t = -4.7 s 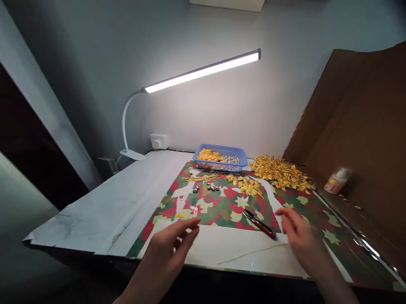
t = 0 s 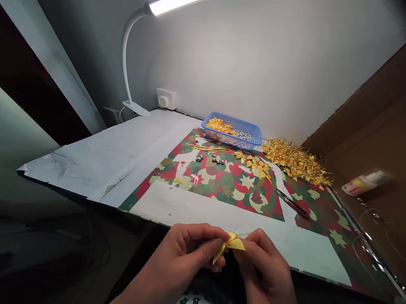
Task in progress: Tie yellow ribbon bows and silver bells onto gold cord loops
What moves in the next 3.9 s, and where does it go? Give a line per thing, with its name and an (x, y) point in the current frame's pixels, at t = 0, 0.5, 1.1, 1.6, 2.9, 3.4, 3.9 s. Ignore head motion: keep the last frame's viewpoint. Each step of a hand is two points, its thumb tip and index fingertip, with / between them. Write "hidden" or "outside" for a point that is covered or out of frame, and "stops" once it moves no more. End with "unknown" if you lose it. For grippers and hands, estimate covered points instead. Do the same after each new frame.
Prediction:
yellow ribbon bow: (232, 243) (231, 247) (232, 247) (222, 235) (203, 207) (223, 207) (219, 206)
thin gold thread with needle: (242, 235) (242, 235) (241, 235) (234, 232) hidden (241, 237) (234, 231)
left hand: (232, 238)/(236, 248) (234, 242)/(237, 250) (231, 242)/(234, 250) (221, 235)/(228, 241) (198, 206)/(201, 208) (216, 202)/(222, 208) (206, 157)/(207, 152)
right hand: (239, 249)/(224, 250) (237, 249)/(223, 251) (236, 248)/(224, 255) (239, 246)/(230, 238) unknown

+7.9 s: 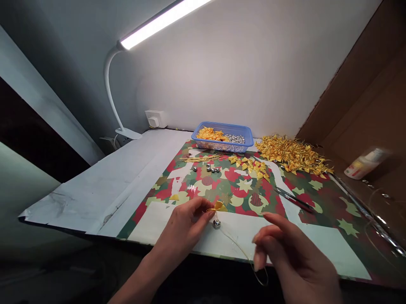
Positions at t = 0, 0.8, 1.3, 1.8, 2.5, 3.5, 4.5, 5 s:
yellow ribbon bow: (218, 207) (221, 211) (222, 221) (224, 227) (225, 230) (226, 231) (224, 236) (225, 235)
thin gold thread with needle: (244, 253) (246, 264) (224, 253) (225, 252) (226, 252) stops
left hand: (212, 209)/(213, 214) (219, 209)/(218, 218) (218, 223)/(220, 222) (214, 232)/(221, 236) (210, 232)/(222, 240) (221, 236)/(224, 237) (223, 238)/(225, 241) (220, 237)/(222, 243)
right hand: (262, 231)/(258, 221) (264, 221)/(256, 233) (244, 238)/(230, 225) (243, 244)/(231, 230) (245, 246)/(230, 238) (240, 241)/(228, 246) (244, 246)/(232, 249) (240, 242)/(230, 253)

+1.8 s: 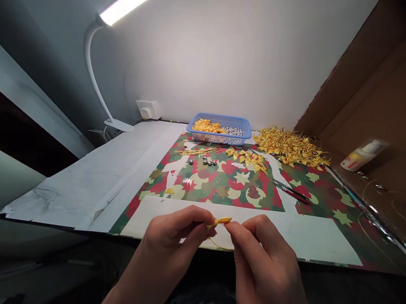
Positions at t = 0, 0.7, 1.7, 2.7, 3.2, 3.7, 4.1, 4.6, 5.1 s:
yellow ribbon bow: (219, 222) (221, 225) (222, 226) (220, 231) (221, 230) (223, 229) (226, 231) (219, 241) (215, 239)
thin gold thread with needle: (221, 247) (221, 246) (222, 246) (222, 245) (222, 244) (221, 244) (217, 222) (215, 234) (214, 248)
left hand: (210, 227)/(217, 231) (205, 227)/(218, 235) (217, 231)/(219, 232) (218, 233)/(220, 236) (215, 232)/(218, 238) (214, 234)/(222, 235) (214, 232)/(216, 239) (212, 236)/(225, 246) (215, 237)/(213, 232)
right hand: (240, 239)/(227, 224) (242, 240)/(226, 233) (236, 235)/(224, 241) (241, 240)/(228, 244) (237, 236)/(226, 247) (232, 233)/(224, 243) (231, 232)/(234, 231) (226, 227)/(223, 240) (223, 172)/(230, 181)

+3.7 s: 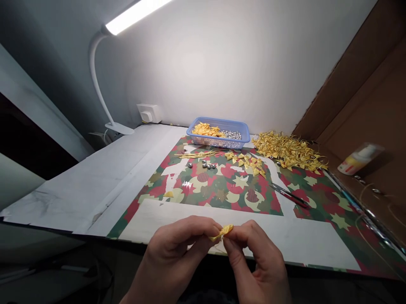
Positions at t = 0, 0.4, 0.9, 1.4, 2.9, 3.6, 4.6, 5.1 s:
yellow ribbon bow: (222, 232) (226, 234) (224, 242) (226, 238) (234, 248) (226, 249) (224, 243) (222, 251)
thin gold thread with needle: (219, 248) (216, 226) (214, 237) (213, 251) hidden (214, 239) (215, 236) (231, 225)
small silver bell: hidden hidden hidden hidden (228, 257) (228, 255) (226, 252) (222, 266)
left hand: (213, 237)/(221, 239) (213, 236)/(215, 243) (211, 239)/(224, 250) (214, 241)/(212, 236) (203, 258)/(214, 268) (215, 268)/(214, 256) (214, 262)/(211, 234) (213, 257)/(209, 242)
right hand: (231, 237)/(223, 247) (230, 236)/(233, 235) (225, 231)/(222, 243) (222, 176)/(229, 185) (217, 258)/(215, 278) (220, 240)/(228, 274) (223, 240)/(225, 270) (268, 197)/(268, 186)

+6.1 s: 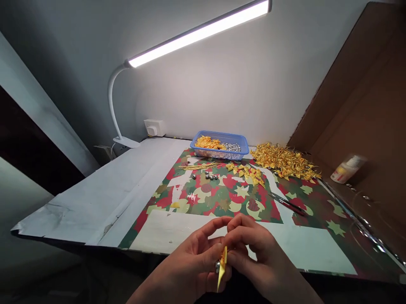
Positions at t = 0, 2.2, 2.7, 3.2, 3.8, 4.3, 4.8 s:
yellow ribbon bow: (223, 265) hidden (225, 223) stops
small silver bell: (218, 268) hidden (225, 228) stops
small silver bell: hidden hidden hidden hidden (216, 233) (225, 246) (224, 240)
left hand: (229, 240)/(236, 221) (233, 142)/(232, 138) (217, 176)/(218, 172) (228, 185)/(227, 186) (218, 229)/(218, 226) (232, 246)/(234, 250) (228, 262)/(229, 257)

